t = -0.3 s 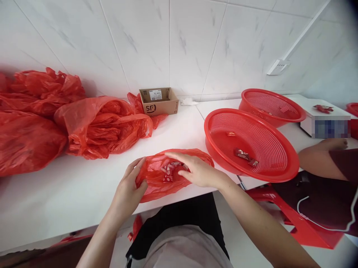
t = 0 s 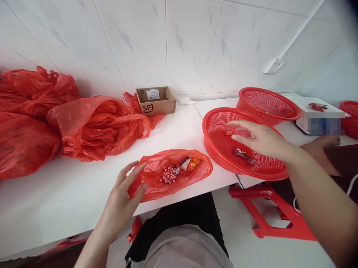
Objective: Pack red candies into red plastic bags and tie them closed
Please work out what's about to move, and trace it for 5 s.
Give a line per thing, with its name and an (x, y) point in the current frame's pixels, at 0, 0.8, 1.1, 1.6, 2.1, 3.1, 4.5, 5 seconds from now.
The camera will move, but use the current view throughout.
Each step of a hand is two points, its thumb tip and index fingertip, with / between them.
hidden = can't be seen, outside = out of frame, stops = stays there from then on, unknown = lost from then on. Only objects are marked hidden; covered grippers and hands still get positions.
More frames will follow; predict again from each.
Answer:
red plastic bag: (171, 174) (171, 174) (171, 174) (163, 183) (166, 183) (169, 179) (169, 157) (160, 174)
handful of red candies: (244, 156) (244, 156) (237, 150) (167, 173) (157, 182) (157, 182) hidden hidden
red and gold wrapped candy: (229, 132) (229, 132) (229, 132) (229, 132) (229, 132) (210, 141) hidden hidden
left hand: (144, 182)/(146, 163) (134, 184)/(131, 168) (133, 186)/(128, 168) (131, 185)/(134, 175) (127, 180)/(129, 178) (133, 180)/(131, 171) (94, 92)/(100, 106) (177, 135)/(178, 118)
right hand: (234, 139)/(228, 127) (232, 151)/(229, 148) (229, 156)/(228, 152) (171, 170)/(167, 166) (173, 146)/(168, 145) (212, 142)/(200, 131) (226, 88)/(217, 89) (172, 112)/(171, 95)

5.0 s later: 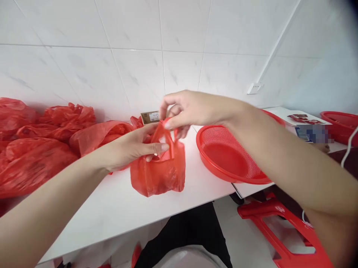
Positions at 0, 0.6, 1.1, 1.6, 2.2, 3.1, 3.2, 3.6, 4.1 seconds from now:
red plastic bag: (158, 170) (152, 171) (165, 175) (152, 185) (154, 185) (164, 177) stops
left hand: (169, 145)/(171, 135) (160, 136)/(161, 149) (155, 151)/(161, 151) (148, 168)/(163, 161) (139, 170)/(141, 177) (155, 168)/(151, 167) (155, 168)/(152, 167) (155, 169)/(152, 167) (152, 166)/(150, 168)
right hand: (165, 132)/(164, 123) (166, 150)/(164, 142) (164, 146)/(158, 139) (161, 165)/(159, 165) (168, 157)/(165, 160) (176, 156)/(175, 158) (177, 156)/(176, 158) (176, 157)/(176, 158) (180, 154)/(181, 157)

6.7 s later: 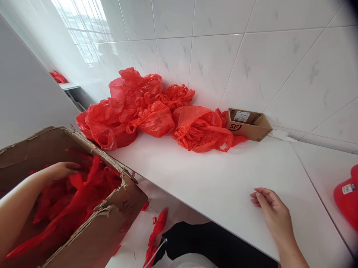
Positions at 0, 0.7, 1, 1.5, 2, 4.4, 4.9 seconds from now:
red plastic bag: hidden hidden (198, 131) (265, 176) (273, 196) outside outside
left hand: (84, 165)/(78, 166) (206, 142)/(206, 136) (203, 127)/(200, 126) (255, 158)/(245, 163) (225, 163)/(220, 165) (316, 172)/(314, 186) (319, 175)/(315, 188)
right hand: (256, 192)/(255, 191) (260, 196)/(254, 190) (260, 196)/(252, 191) (266, 186)/(263, 172) (355, 212)/(339, 210) unknown

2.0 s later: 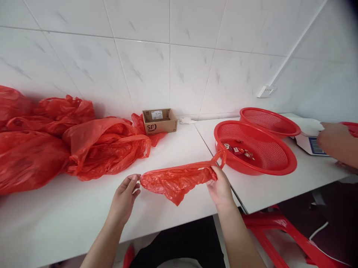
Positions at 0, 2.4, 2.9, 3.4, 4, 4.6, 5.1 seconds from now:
red plastic bag: (178, 181) (202, 199) (215, 201) (207, 194) (197, 192) (202, 196) (188, 193)
red plastic mesh basket: (255, 148) (255, 148) (255, 148) (255, 148) (255, 148) (255, 146) (257, 162)
left hand: (137, 176)/(138, 179) (167, 162)/(177, 169) (173, 162)/(181, 168) (187, 167)/(185, 152) (186, 183)/(188, 185) (169, 188)/(176, 181) (159, 191)/(159, 178)

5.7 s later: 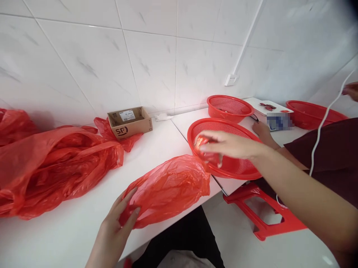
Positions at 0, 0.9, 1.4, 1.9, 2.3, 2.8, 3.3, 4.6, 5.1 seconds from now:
red plastic bag: (167, 191) (161, 195) (164, 190) (165, 190) (164, 191) (162, 196) (158, 195) hidden hidden
handful of red candies: (204, 144) (171, 181) (172, 188) stops
handful of red and white candies: (210, 145) (210, 145) (210, 145) (208, 145) (213, 140) (171, 181) (165, 180) (155, 202) (155, 202)
red and gold wrapped candies: hidden (196, 147) (196, 147) (196, 147) (196, 147) (196, 147) (196, 147) (196, 147) (217, 156)
left hand: (138, 204)/(135, 187) (138, 205)/(131, 184) (142, 206)/(134, 184) (139, 207)/(130, 185) (137, 205)/(128, 185) (136, 202)/(126, 184) (134, 205)/(125, 185) unknown
right hand: (200, 150)/(199, 151) (180, 186)/(167, 170) (212, 142)/(206, 136) (208, 152)/(205, 147) (213, 139)/(210, 134) (169, 176)/(157, 174) (170, 190)/(154, 177) (223, 148)/(219, 144) (221, 161)/(216, 158)

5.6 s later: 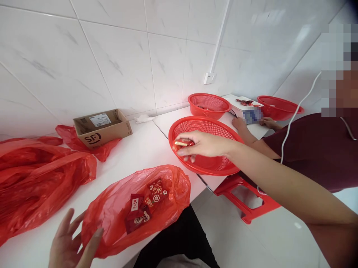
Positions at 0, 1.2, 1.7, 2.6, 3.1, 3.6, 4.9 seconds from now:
red plastic bag: (137, 208) (138, 209) (143, 211) (79, 251) outside outside (104, 229)
red and gold wrapped candies: (182, 144) (126, 213) (126, 213) hidden hidden hidden hidden
left hand: (107, 220)/(73, 204) (102, 228)/(108, 216) (88, 240)/(97, 232) unknown
right hand: (179, 155)/(183, 153) (154, 191)/(142, 176) (194, 192)/(191, 188) (162, 109)/(157, 103) unknown

